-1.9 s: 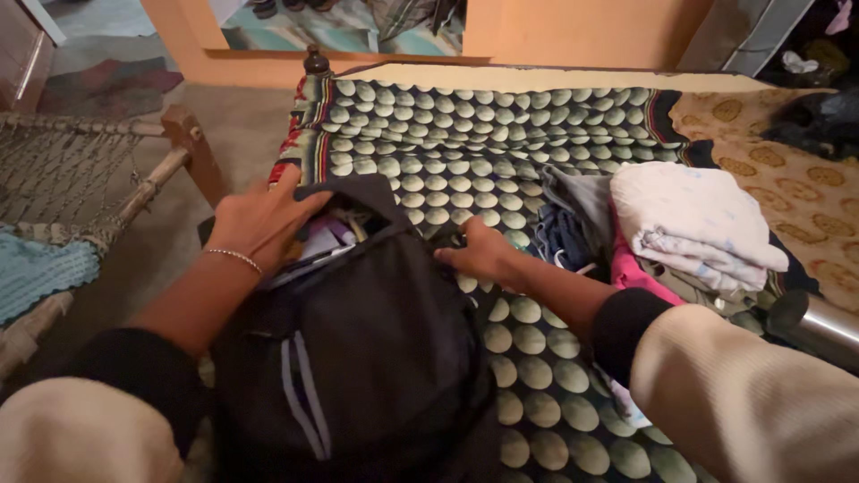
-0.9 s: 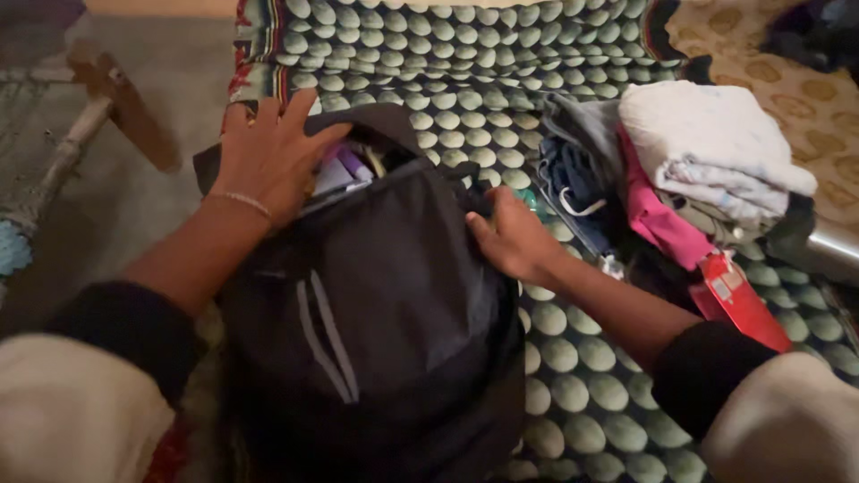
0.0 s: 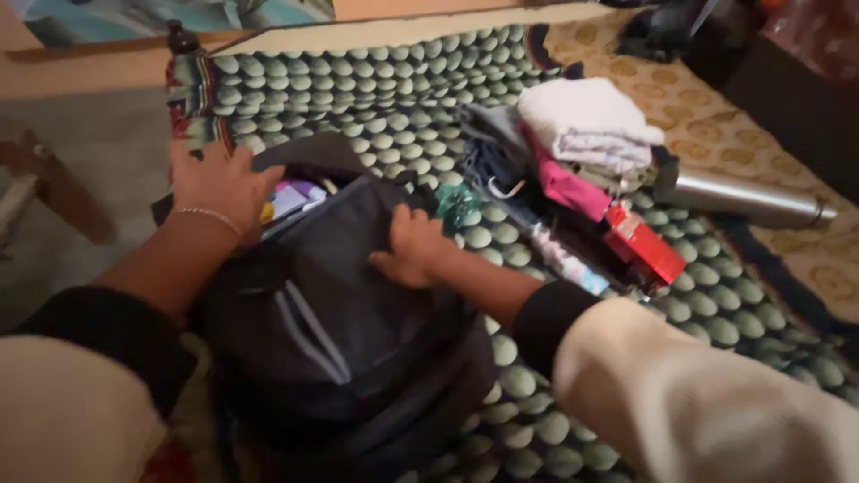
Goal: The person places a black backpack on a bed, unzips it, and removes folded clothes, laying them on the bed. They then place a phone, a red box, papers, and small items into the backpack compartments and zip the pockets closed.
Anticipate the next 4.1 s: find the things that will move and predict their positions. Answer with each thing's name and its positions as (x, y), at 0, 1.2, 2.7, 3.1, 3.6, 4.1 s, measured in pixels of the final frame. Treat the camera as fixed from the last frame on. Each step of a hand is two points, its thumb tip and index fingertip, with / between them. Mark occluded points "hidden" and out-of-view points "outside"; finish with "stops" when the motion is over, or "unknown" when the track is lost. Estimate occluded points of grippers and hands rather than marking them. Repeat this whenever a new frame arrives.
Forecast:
black backpack: (342, 306) (323, 268) (331, 285) (324, 276) (327, 284) (320, 290)
left hand: (261, 212)/(278, 178) (250, 224)/(280, 184) (238, 211)/(263, 194) (232, 225)/(261, 189) (224, 244)/(264, 190) (227, 250)/(268, 193)
right hand: (373, 261)/(405, 215) (384, 232)/(377, 177) (351, 210)/(334, 206) (289, 242)/(266, 220) (303, 240)/(298, 230) (297, 255)/(281, 225)

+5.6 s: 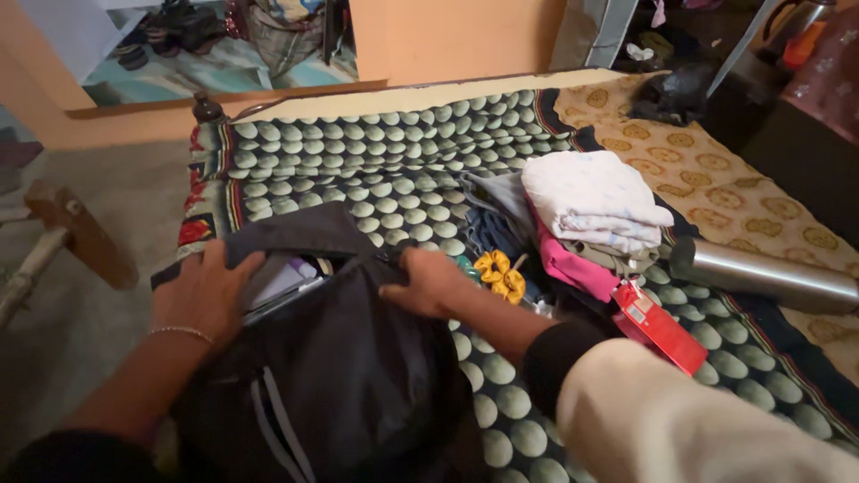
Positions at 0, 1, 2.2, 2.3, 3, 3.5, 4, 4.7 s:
black backpack: (319, 362) (347, 336) (327, 316) (322, 308) (340, 311) (333, 306) (341, 298) (314, 292)
left hand: (236, 302)/(260, 254) (297, 245)/(308, 227) (314, 202)/(349, 189) (315, 203)/(351, 189) (310, 240)/(352, 220) (312, 248)/(349, 225) (320, 230)/(350, 216) (332, 190)/(360, 183)
right hand: (388, 295)/(411, 277) (448, 320)/(452, 303) (399, 336)/(448, 287) (397, 335)/(444, 292) (403, 358)/(440, 307) (413, 360)/(450, 320) (426, 302)/(445, 279) (358, 260)/(358, 235)

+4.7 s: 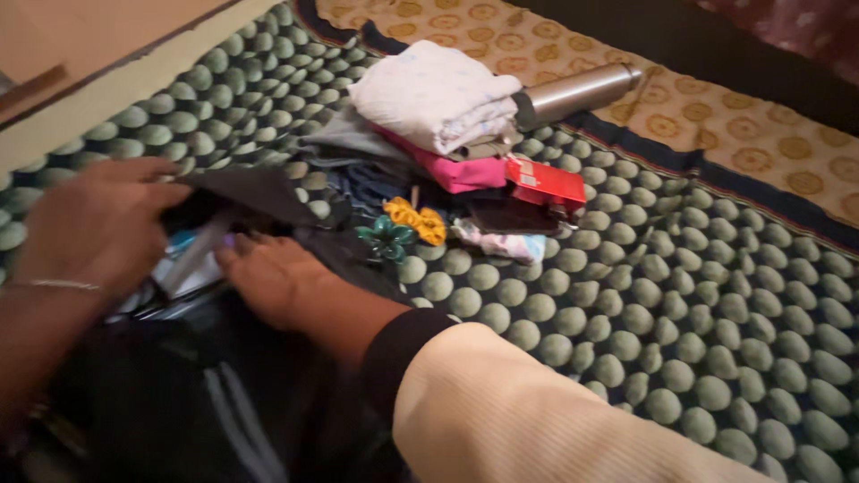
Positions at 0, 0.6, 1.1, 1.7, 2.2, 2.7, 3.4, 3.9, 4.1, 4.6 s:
black backpack: (228, 349) (246, 349) (260, 333) (262, 326) (279, 323) (274, 326) (250, 327) (247, 327) (256, 329) (280, 330)
clear pen: (174, 303) (174, 303) (174, 303) (203, 284) (407, 209) (477, 319) stops
black and white pen: hidden hidden hidden (208, 288) (408, 217) (436, 234) (473, 257) stops
black-framed eyeglasses: hidden hidden (176, 262) (176, 262) (176, 262) (176, 262) (186, 269) (195, 260) (205, 248) (361, 231)
left hand: (150, 224)/(182, 195) (151, 239)/(188, 203) (140, 246)/(187, 209) (155, 245)/(190, 220) (170, 231)/(168, 230) (154, 232)/(183, 217) (145, 243)/(175, 222) (130, 250)/(171, 228) (130, 254)/(171, 225) (152, 258)/(165, 242)
right hand: (250, 281)/(227, 255) (235, 280)/(224, 266) (263, 280)/(251, 271) (268, 255)/(250, 244) (450, 220)/(443, 208) (329, 229)/(318, 227) (207, 256)/(205, 266) (223, 249)/(227, 256) (258, 244)/(262, 249) (418, 206)/(420, 216)

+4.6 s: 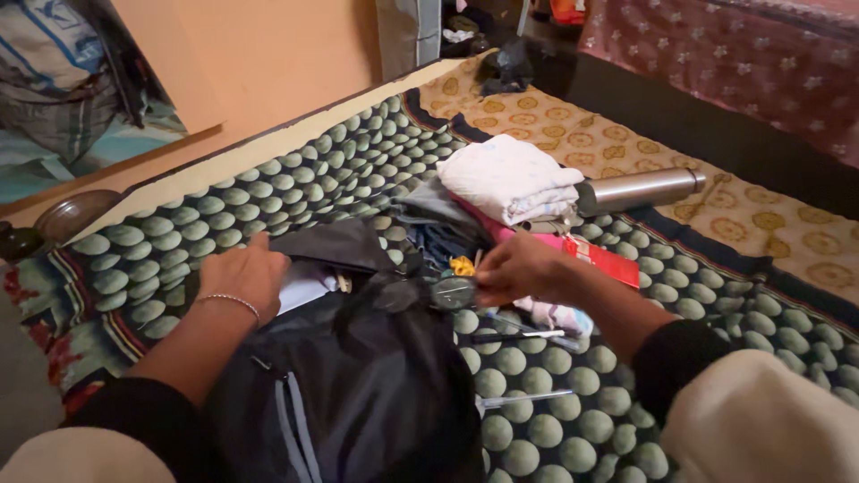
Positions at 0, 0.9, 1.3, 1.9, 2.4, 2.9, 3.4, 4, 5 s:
black backpack: (342, 369) (338, 359) (327, 354) (328, 345) (325, 347) (339, 369) (336, 365) (348, 360) (307, 349)
black-framed eyeglasses: (427, 293) (479, 325) stops
folded white paper: (303, 288) (303, 288) (303, 288) (291, 270) (264, 285) (280, 312) (448, 358) (565, 346) (528, 323)
beige comb: hidden hidden hidden hidden (288, 284) (324, 295) (418, 315) (527, 362) (502, 348)
left hand: (262, 288)/(273, 277) (262, 272)/(282, 262) (248, 290)/(285, 263) (258, 294)/(288, 261) (249, 290)/(284, 263) (254, 287)/(284, 269) (309, 272)/(313, 274) (283, 276)/(315, 257) (278, 278)/(310, 249)
right hand: (479, 278)/(479, 287) (477, 284)/(475, 282) (334, 305)/(328, 308) (280, 285)/(284, 289) (294, 287)/(297, 280) (332, 307)/(328, 301) (476, 338)/(443, 330) (563, 315)/(550, 305) (337, 296)/(333, 281)

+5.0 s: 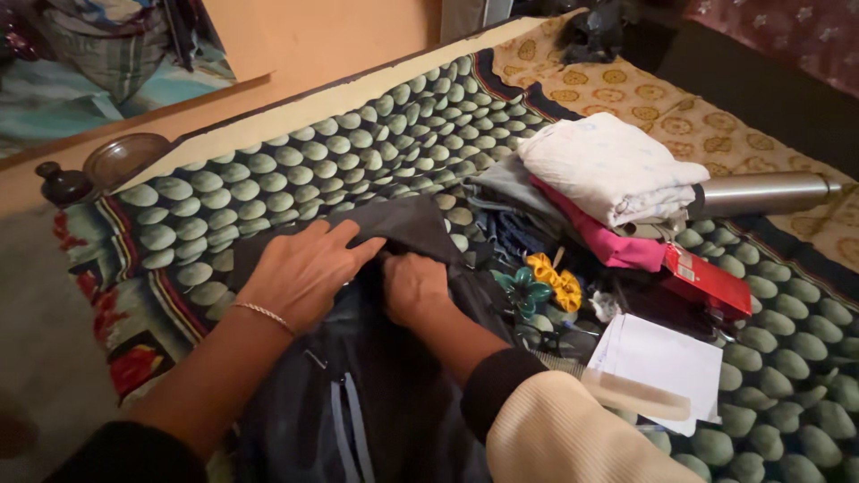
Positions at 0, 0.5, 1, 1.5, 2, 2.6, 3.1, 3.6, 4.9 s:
black backpack: (369, 356) (372, 361) (379, 364) (384, 367) (396, 378) (399, 380) (398, 372) (387, 347) (377, 349)
purple tube: hidden hidden (372, 275) (397, 288) (432, 307) (601, 345) (574, 428) stops
beige claw hair clip: hidden hidden hidden hidden (470, 299) (622, 335) (583, 335) stops
left hand: (341, 268)/(380, 236) (338, 274)/(376, 241) (337, 277)/(373, 248) (331, 284)/(379, 245) (322, 288)/(369, 246) (332, 279)/(370, 246) (309, 277)/(343, 242) (300, 276)/(339, 247) (302, 278)/(335, 250)
right hand: (394, 286)/(390, 267) (384, 295)/(369, 259) (380, 316)/(388, 297) (344, 286)/(357, 270) (448, 284)/(462, 303) (604, 328)/(614, 328) (441, 291)/(433, 289) (351, 301)/(335, 275) (392, 277)/(383, 257)

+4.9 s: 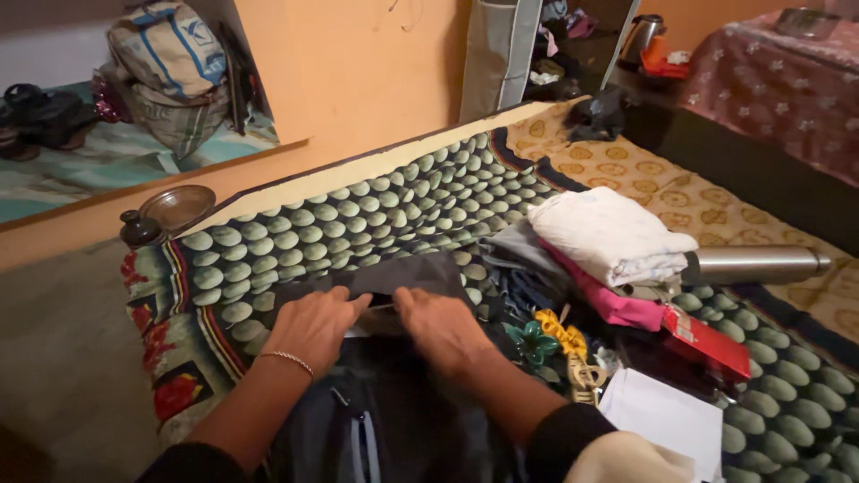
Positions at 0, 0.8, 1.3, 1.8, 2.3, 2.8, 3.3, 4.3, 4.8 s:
black backpack: (396, 389) (406, 386) (405, 389) (390, 390) (385, 387) (405, 398) (407, 387) (422, 395) (409, 373)
yellow and grey packet: (378, 319) (578, 359) (583, 434) stops
small white card: hidden (356, 329) (356, 329) (356, 325) (356, 322) (393, 329) (514, 310) (570, 341) (570, 341)
left hand: (337, 318)/(366, 296) (350, 311)/(365, 299) (338, 314)/(369, 292) (329, 321)/(366, 294) (327, 321)/(362, 294) (339, 314)/(361, 303) (369, 312)/(361, 314) (362, 311)/(396, 296) (360, 317)/(391, 299)
right hand: (413, 323)/(407, 305) (583, 331)/(591, 331) (481, 308)/(480, 305) (376, 360)/(364, 334) (379, 364)/(357, 336) (424, 316)/(416, 306) (541, 295)/(534, 298) (436, 332)/(428, 327) (399, 346)/(390, 335)

